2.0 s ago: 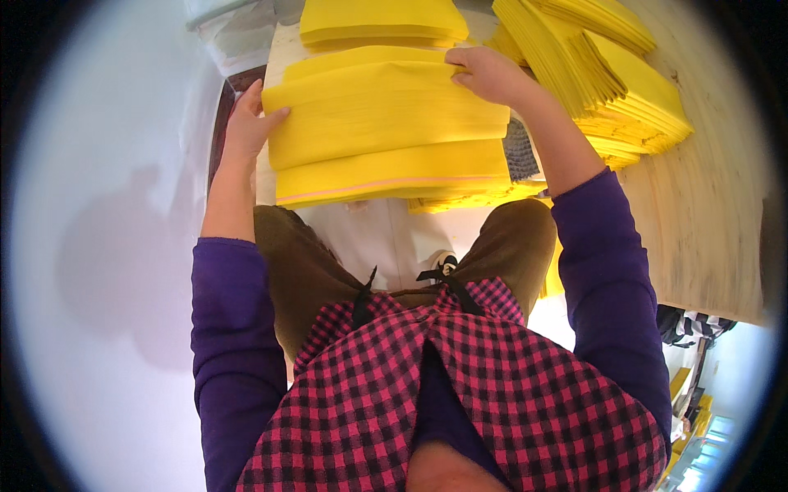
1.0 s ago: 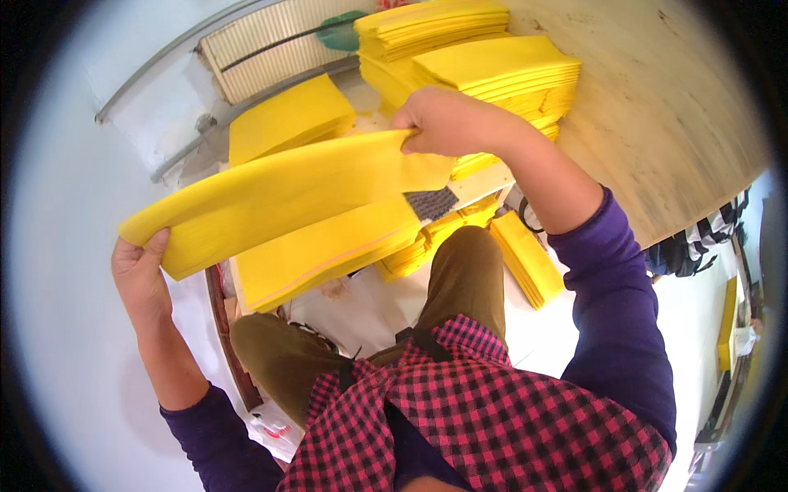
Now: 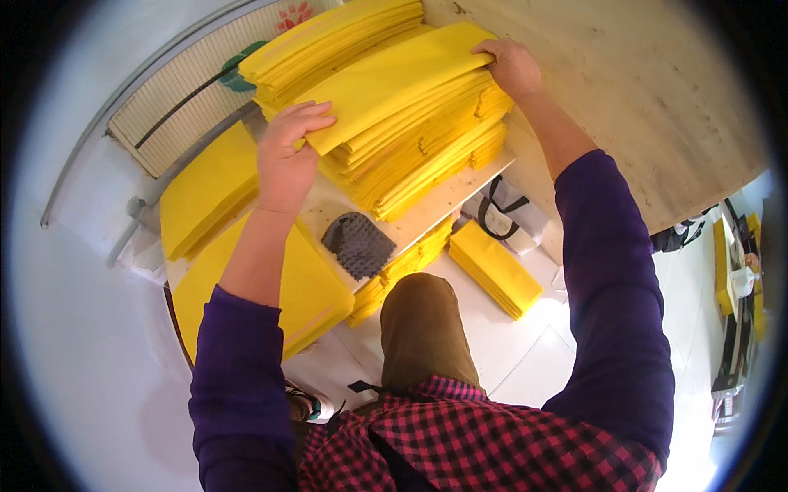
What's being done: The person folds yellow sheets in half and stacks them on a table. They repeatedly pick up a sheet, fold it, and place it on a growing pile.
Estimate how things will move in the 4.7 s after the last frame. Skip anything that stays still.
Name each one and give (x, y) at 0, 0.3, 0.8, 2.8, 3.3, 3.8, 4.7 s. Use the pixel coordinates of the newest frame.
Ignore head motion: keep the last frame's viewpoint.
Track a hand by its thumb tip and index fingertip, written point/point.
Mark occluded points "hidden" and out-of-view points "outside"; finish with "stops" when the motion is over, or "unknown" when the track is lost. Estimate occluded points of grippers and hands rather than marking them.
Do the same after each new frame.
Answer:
left hand: (307, 142)/(327, 119) (309, 145)/(331, 119) (313, 148)/(322, 95) unknown
right hand: (485, 54)/(474, 44) (493, 49)/(476, 41) (520, 59)/(510, 33) (409, 306)/(409, 281) (407, 307)/(405, 284) (411, 275)/(420, 260) (426, 281)/(429, 265)

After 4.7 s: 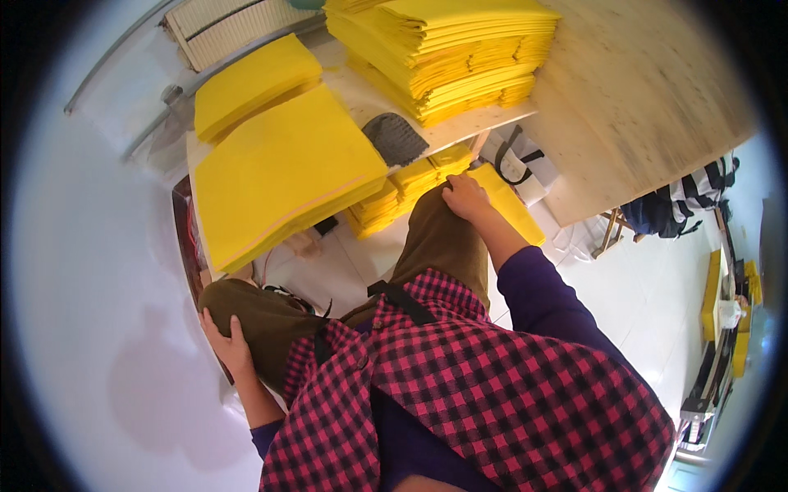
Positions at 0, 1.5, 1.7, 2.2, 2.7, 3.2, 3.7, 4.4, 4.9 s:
left hand: (230, 317)/(205, 307) (215, 311)/(213, 317) stops

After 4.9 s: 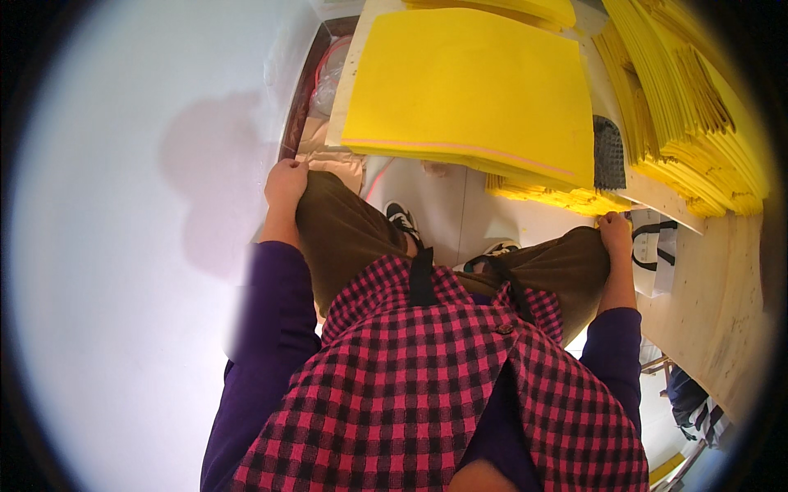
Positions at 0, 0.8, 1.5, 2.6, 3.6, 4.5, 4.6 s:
left hand: (304, 163)/(298, 166) (317, 152)/(314, 154) (331, 142)/(332, 146) (339, 178)/(320, 153) (330, 299)/(339, 305) (315, 229)/(306, 208) (322, 226)/(308, 203)
right hand: (602, 218)/(605, 221) (600, 217)/(611, 225) (599, 216)/(608, 217) (592, 214)/(600, 216) (580, 218)/(587, 220) (604, 168)/(612, 166) (602, 160)/(612, 158)

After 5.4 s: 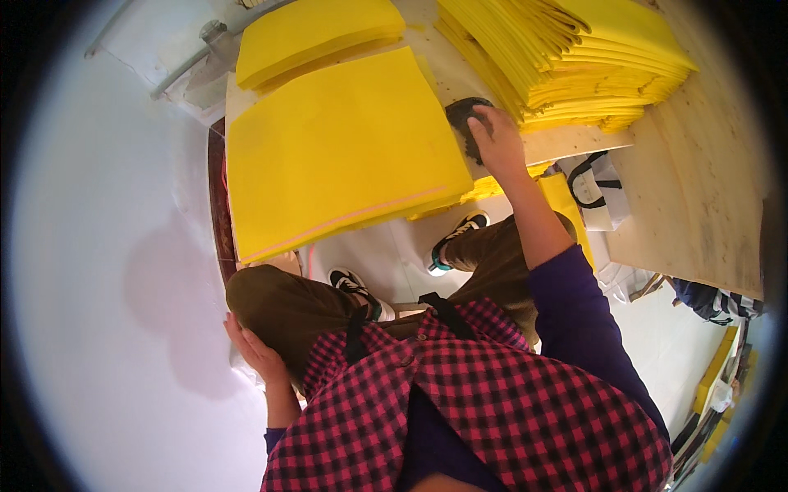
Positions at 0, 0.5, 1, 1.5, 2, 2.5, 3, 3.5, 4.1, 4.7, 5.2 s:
bunch of yellow sheets with pink stripe: (339, 145) (339, 145) (347, 143) (342, 146) (334, 157) (334, 157) (347, 147) (333, 155) (337, 142) (334, 144) (295, 112)
left hand: (245, 330)/(232, 313) (241, 184)/(228, 169) (253, 184)/(233, 171) stops
right hand: (469, 123)/(476, 108) (440, 90)/(440, 85) (426, 97)/(425, 98) (420, 107)/(421, 104) (412, 120)/(409, 102) (409, 121)/(406, 104) (402, 130)/(396, 111) (409, 131)/(399, 126) (416, 119)/(403, 110) (426, 129)/(418, 130) (388, 39)/(370, 38)

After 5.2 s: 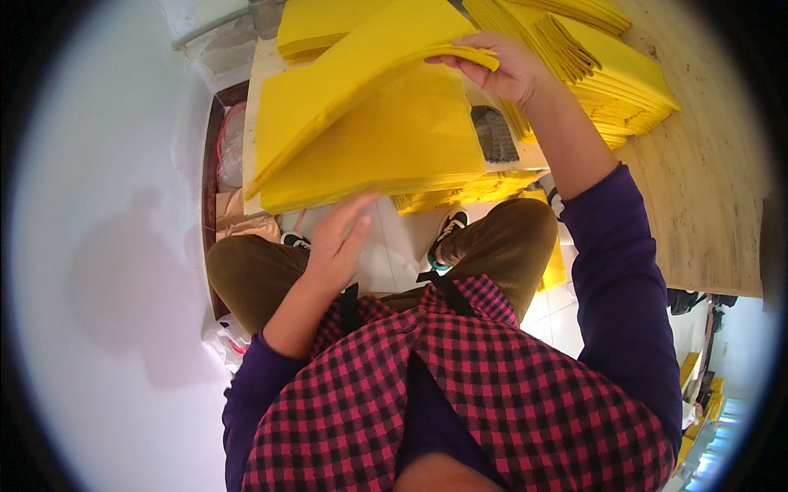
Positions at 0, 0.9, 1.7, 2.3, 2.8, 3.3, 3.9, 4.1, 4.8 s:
bunch of yellow sheets with pink stripe: (351, 76) (329, 36) (365, 102) (368, 107) (361, 114) stops
left hand: (366, 220)/(372, 196) (363, 129)/(349, 104) (348, 129)/(338, 99) (325, 121)/(318, 100) (270, 163)/(268, 139) (242, 173)/(252, 165) (268, 153)/(264, 166) (266, 148)/(260, 158) (261, 154)/(263, 163)
right hand: (457, 38)/(435, 34) outside (478, 97)/(466, 97) (471, 110)/(457, 106) (466, 120)/(452, 115) (468, 113)/(460, 113) (468, 106)/(463, 105) (473, 96)/(470, 91) (463, 109)/(464, 109)

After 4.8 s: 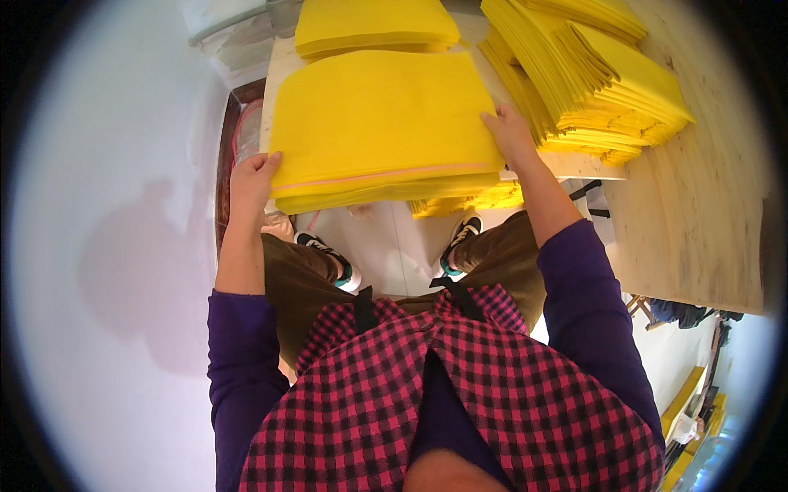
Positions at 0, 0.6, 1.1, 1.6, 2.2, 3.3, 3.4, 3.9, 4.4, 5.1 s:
left hand: (277, 153)/(279, 162) (276, 159)/(279, 169) (269, 153)/(271, 157) (280, 160)/(274, 153) (284, 174)/(274, 155) (245, 204)/(239, 192) (240, 208)/(235, 197) (257, 170)/(260, 163) (304, 113)/(302, 113) (290, 110)/(288, 109)
right hand: (481, 115)/(481, 115) (484, 106)/(488, 97) (494, 127)/(495, 124) (495, 125)/(493, 121) (465, 125)/(488, 109) (502, 145)/(503, 142) (504, 142)/(504, 139) (504, 129)/(499, 124) (453, 95)/(454, 95) (464, 90)/(464, 93)

